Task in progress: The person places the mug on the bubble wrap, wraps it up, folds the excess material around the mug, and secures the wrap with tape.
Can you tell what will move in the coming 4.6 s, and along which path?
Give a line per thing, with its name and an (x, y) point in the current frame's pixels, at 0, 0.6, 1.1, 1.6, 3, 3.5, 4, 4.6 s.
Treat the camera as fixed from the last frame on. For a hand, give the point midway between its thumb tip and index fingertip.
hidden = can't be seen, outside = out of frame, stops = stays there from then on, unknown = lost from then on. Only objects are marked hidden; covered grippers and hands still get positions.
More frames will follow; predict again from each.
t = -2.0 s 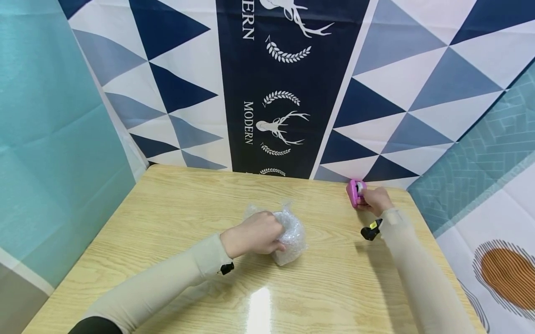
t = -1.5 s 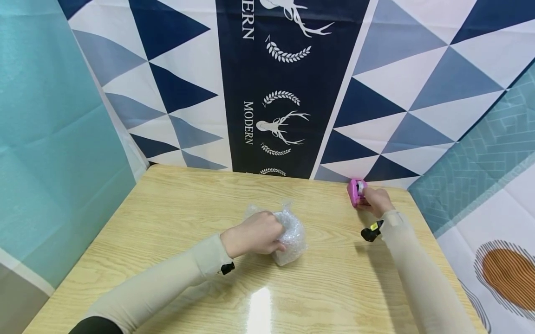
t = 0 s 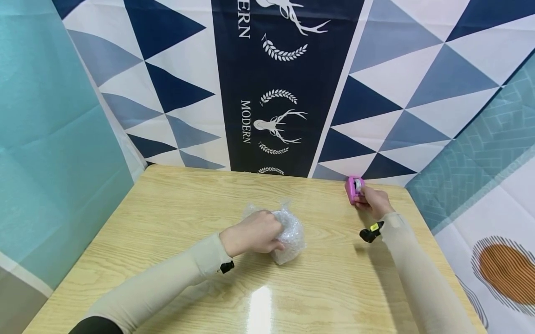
right hand: (368, 192) (375, 194) (371, 194) (372, 194) (367, 215) (368, 200) stops

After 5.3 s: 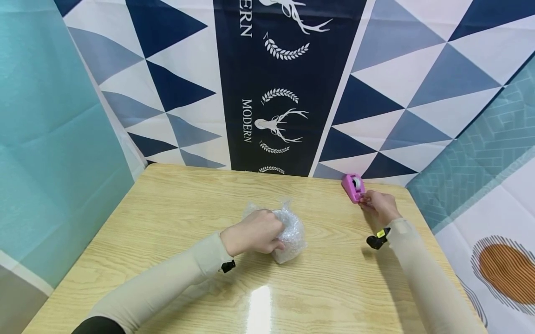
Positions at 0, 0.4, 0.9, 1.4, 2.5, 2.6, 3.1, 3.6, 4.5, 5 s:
strip of clear tape: hidden hidden hidden hidden hidden hidden hidden hidden (299, 207) (286, 214)
right hand: (373, 197) (373, 196) (373, 196) (371, 194) (371, 198) (371, 199) (370, 200) (356, 196) (309, 203) (297, 213)

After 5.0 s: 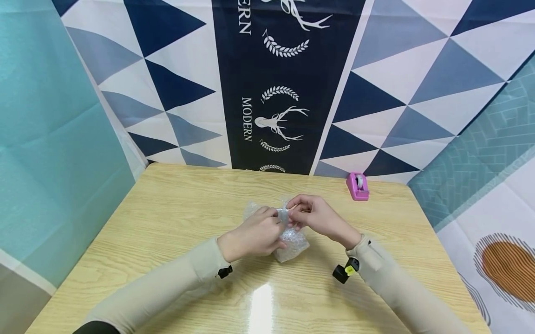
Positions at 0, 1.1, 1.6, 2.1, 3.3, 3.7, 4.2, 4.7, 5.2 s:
strip of clear tape: (287, 212) (282, 213) (282, 214) (286, 214) (287, 216) (288, 216) (297, 214) (298, 212) (297, 217)
left hand: (293, 239) (292, 206) (287, 206) (292, 210) (290, 219) (289, 221) (291, 226) (291, 242) (291, 242)
right hand: (298, 212) (294, 222) (296, 214) (300, 214) (301, 218) (301, 218) (308, 209) (307, 207) (306, 216)

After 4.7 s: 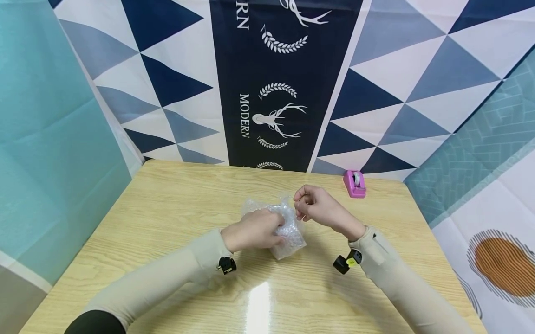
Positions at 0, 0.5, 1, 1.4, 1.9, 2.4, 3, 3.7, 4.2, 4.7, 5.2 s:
strip of clear tape: (296, 210) (295, 214) (295, 213) (294, 213) (294, 213) (286, 208) (287, 213) (286, 214) (289, 217) (290, 219) hidden
left hand: (289, 239) (288, 240) (293, 234) (292, 232) (294, 228) (292, 228) (292, 230) (292, 235) (289, 238) stops
right hand: (305, 204) (303, 213) (304, 216) (303, 215) (305, 216) (298, 208) (299, 215) (298, 218) (299, 219) (302, 220) (304, 220)

